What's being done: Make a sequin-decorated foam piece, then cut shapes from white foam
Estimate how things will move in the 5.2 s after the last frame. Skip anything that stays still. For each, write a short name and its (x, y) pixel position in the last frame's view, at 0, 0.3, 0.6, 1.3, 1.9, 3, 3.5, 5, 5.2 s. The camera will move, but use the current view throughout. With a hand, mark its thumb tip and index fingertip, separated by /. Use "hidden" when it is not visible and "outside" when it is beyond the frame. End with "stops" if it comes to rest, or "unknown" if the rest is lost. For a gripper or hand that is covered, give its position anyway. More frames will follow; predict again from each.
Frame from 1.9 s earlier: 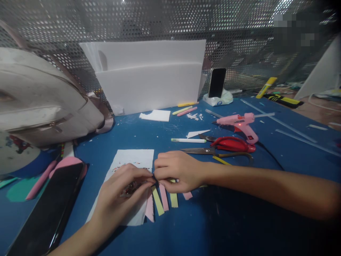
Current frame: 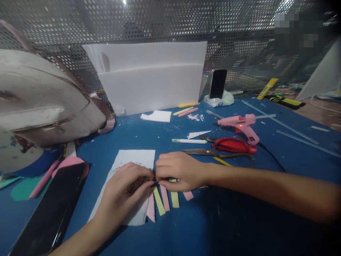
left hand: (151, 180)/(154, 180) (152, 182)/(154, 183) (153, 182)/(155, 185) (155, 188)/(159, 192) (153, 182)/(155, 187) (122, 186)/(125, 191) (121, 188)/(125, 194) (149, 184)/(150, 183) (149, 186)/(151, 184)
right hand: (160, 182)/(162, 184) (160, 183)/(162, 183) (160, 183)/(163, 184) (163, 177)/(163, 179) (161, 180)/(159, 180) (161, 179)/(163, 182) (161, 179)/(164, 183) (166, 177)/(167, 181) (161, 180)/(165, 183)

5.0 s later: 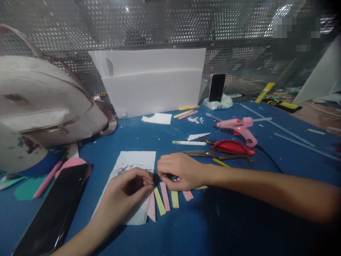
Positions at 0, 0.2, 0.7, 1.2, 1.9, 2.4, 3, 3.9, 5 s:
left hand: (150, 184)/(151, 183) (150, 186)/(152, 184) (150, 185)/(151, 185) (150, 185)/(152, 185) (151, 186)/(151, 187) (151, 187)/(151, 189) (154, 190)/(154, 191) (155, 196)/(159, 200) (152, 190)/(154, 193)
right hand: (166, 177)/(167, 181) (162, 180)/(165, 183) (161, 189)/(163, 188) (162, 189)/(162, 188) (161, 190)/(163, 189) (161, 190)/(162, 189) (162, 193)/(161, 190) (162, 182)/(161, 183) (160, 187)/(160, 185)

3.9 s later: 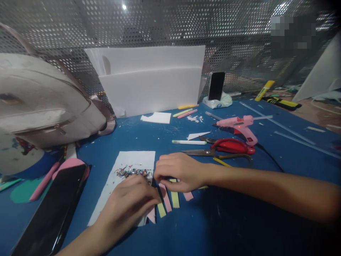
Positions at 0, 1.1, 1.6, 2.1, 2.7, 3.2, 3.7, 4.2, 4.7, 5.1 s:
left hand: (155, 198)/(158, 201) (151, 191)/(154, 194) (122, 162)/(121, 162) (126, 165)/(127, 166) (129, 165)/(132, 166) (131, 165)/(131, 167) (129, 165)/(129, 166) (150, 183)/(150, 181) (149, 183)/(149, 183) (151, 184)/(149, 184)

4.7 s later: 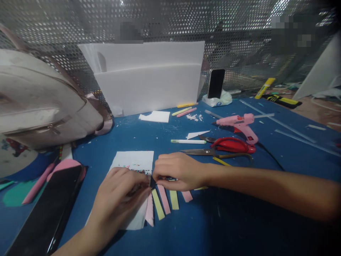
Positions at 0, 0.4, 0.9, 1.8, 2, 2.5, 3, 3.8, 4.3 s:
left hand: (147, 184)/(147, 185) (149, 186)/(147, 186) (149, 187)/(148, 188) (150, 188)/(148, 188) (150, 186)/(149, 187) (152, 184)/(156, 187) (152, 185)/(157, 185) (149, 191)/(157, 194) (147, 188)/(154, 192)

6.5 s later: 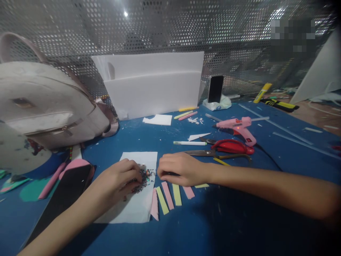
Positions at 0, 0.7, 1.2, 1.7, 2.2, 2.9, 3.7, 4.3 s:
left hand: (138, 179)/(142, 185) (138, 175)/(139, 179) (150, 177)/(150, 177) (147, 177)/(149, 178) stops

